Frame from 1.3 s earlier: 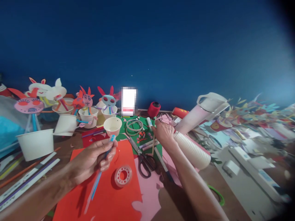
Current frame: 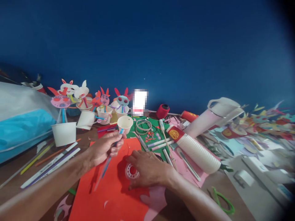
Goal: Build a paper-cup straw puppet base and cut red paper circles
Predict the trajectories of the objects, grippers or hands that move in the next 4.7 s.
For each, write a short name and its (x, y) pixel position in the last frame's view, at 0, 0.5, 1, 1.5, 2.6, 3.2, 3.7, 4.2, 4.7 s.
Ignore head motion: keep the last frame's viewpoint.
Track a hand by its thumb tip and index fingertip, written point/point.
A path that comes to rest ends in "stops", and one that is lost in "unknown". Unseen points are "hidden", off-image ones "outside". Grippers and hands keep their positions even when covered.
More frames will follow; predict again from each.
blue and pink straws: (109, 160) (110, 164) (109, 165) (110, 162) (110, 161) (110, 167) (111, 169) (112, 164) (114, 168)
roll of clear tape: (132, 171) (140, 143) (135, 147) (135, 150) (136, 145) (133, 151) (136, 156) (146, 146) (144, 146)
left hand: (123, 136)/(125, 139) (129, 140)/(127, 143) (129, 141)/(124, 144) (131, 144)/(129, 144) (129, 144)/(124, 147) (130, 146)/(126, 147) (130, 144)/(126, 147) (128, 140)/(132, 143) (131, 143)/(131, 151)
right hand: (128, 187)/(127, 161) (147, 147)/(139, 133) (142, 156)/(134, 136) (143, 157)/(133, 137) (141, 151)/(134, 134) (131, 149)/(128, 144) (130, 148)/(131, 152) (142, 139)/(141, 144) (140, 141)/(138, 142)

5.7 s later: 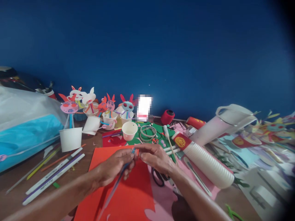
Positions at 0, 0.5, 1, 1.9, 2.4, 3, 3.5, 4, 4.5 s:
blue and pink straws: (118, 182) (117, 178) (116, 180) (115, 179) (116, 174) (115, 175) (115, 175) (117, 171) (118, 171)
roll of clear tape: (145, 158) (145, 154) (143, 156) (144, 161) (146, 164) (144, 158) (146, 157) (147, 158) (143, 164)
left hand: (137, 154)/(136, 160) (138, 152)/(134, 160) (140, 157)/(137, 162) (137, 152)/(132, 159) (134, 150)/(132, 155) (134, 148)/(131, 152) (132, 146)/(136, 149) (136, 148)/(136, 154) (134, 154)/(138, 151)
right hand: (142, 155)/(133, 149) (142, 151)/(141, 145) (140, 150)/(142, 152) (143, 153)/(140, 153) (135, 160)/(139, 157) (136, 154)/(135, 158) (142, 145)/(139, 153) (143, 148)/(138, 153) (136, 150)/(135, 158)

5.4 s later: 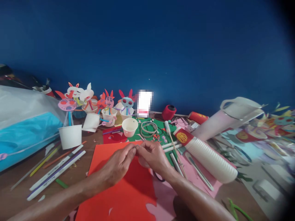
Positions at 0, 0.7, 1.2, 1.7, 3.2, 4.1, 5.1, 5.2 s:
blue and pink straws: hidden (122, 160) (120, 161) (117, 169) (115, 169) (116, 172) (123, 164) (124, 162)
roll of clear tape: (144, 160) (143, 159) (144, 154) (141, 151) (141, 154) (145, 161) (145, 167) (143, 168)
left hand: (136, 150)/(139, 155) (134, 145)/(135, 153) (135, 146)/(132, 157) (136, 145)/(138, 157) (137, 148)/(136, 156) (139, 155)/(136, 165) (139, 159)/(140, 152) (139, 158)/(143, 153)
right hand: (137, 146)/(139, 155) (141, 148)/(137, 152) (141, 148)/(137, 143) (143, 147)/(136, 141) (141, 153)/(139, 144) (142, 159)/(136, 151) (143, 157)/(142, 156) (142, 156)/(141, 155)

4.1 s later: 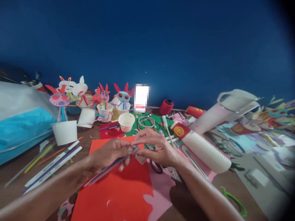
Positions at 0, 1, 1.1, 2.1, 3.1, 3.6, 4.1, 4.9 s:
blue and pink straws: (112, 166) (119, 158) (120, 156) (116, 152) (112, 160) (110, 162) (116, 153) (115, 152)
roll of clear tape: (141, 155) (141, 160) (139, 161) (137, 151) (140, 155) (140, 160) (140, 158) (140, 155)
left hand: (135, 149)/(133, 159) (136, 153)/(137, 147) (136, 152)/(140, 147) (132, 143)/(131, 145) (133, 146)/(129, 151) (133, 154)/(131, 148) (134, 147)/(132, 142) (131, 145)/(134, 146)
right hand: (138, 153)/(131, 145) (139, 151)/(138, 150) (138, 150)/(138, 149) (140, 146)/(133, 143) (143, 151)/(137, 149) (143, 154)/(133, 152) unknown

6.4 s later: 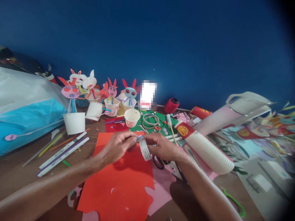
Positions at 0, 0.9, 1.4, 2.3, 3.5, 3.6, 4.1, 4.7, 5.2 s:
blue and pink straws: (121, 149) (119, 158) (121, 156) (121, 156) (126, 153) (125, 153) (124, 152) (120, 163) (122, 159)
roll of clear tape: (145, 150) (145, 158) (146, 158) (144, 159) (145, 158) (145, 158) (145, 156) (145, 160) (144, 160)
left hand: (137, 138)/(139, 143) (140, 144)/(135, 153) (139, 142)/(135, 152) (139, 145)/(140, 151) (139, 145)/(143, 150) (139, 145)/(145, 149) (140, 143)/(141, 150) (140, 142)/(143, 147) (141, 143)/(140, 148)
right hand: (146, 148)/(137, 145) (148, 152)/(141, 150) (150, 150)/(150, 154) (147, 151)/(141, 148) (149, 153)/(144, 131) (149, 154)/(143, 133) (147, 151)/(144, 144) (149, 155)/(143, 142) (149, 155)/(143, 142)

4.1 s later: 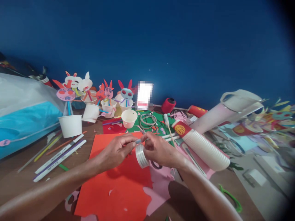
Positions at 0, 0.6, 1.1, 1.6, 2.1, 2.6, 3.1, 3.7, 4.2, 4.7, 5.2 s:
blue and pink straws: (121, 153) (117, 164) (119, 160) (118, 158) (114, 163) (119, 155) (115, 150) (118, 147) (120, 149) (119, 151) (119, 152)
left hand: (137, 143)/(138, 151) (137, 143)/(140, 147) (137, 144)/(137, 149) (137, 142)/(136, 151) (138, 144)/(137, 143) (135, 146)/(140, 146) (136, 148)/(140, 149) (135, 143)/(138, 146) (133, 147)/(139, 149) (136, 144)/(136, 152) (136, 144)/(134, 151)
right hand: (144, 151)/(141, 144) (146, 155)/(140, 143) (146, 155)/(140, 143) (146, 154)/(142, 149) (147, 155)/(142, 150) (148, 154)/(145, 153) (146, 155)/(147, 153) (143, 152)/(142, 152) (146, 156)/(145, 156) stops

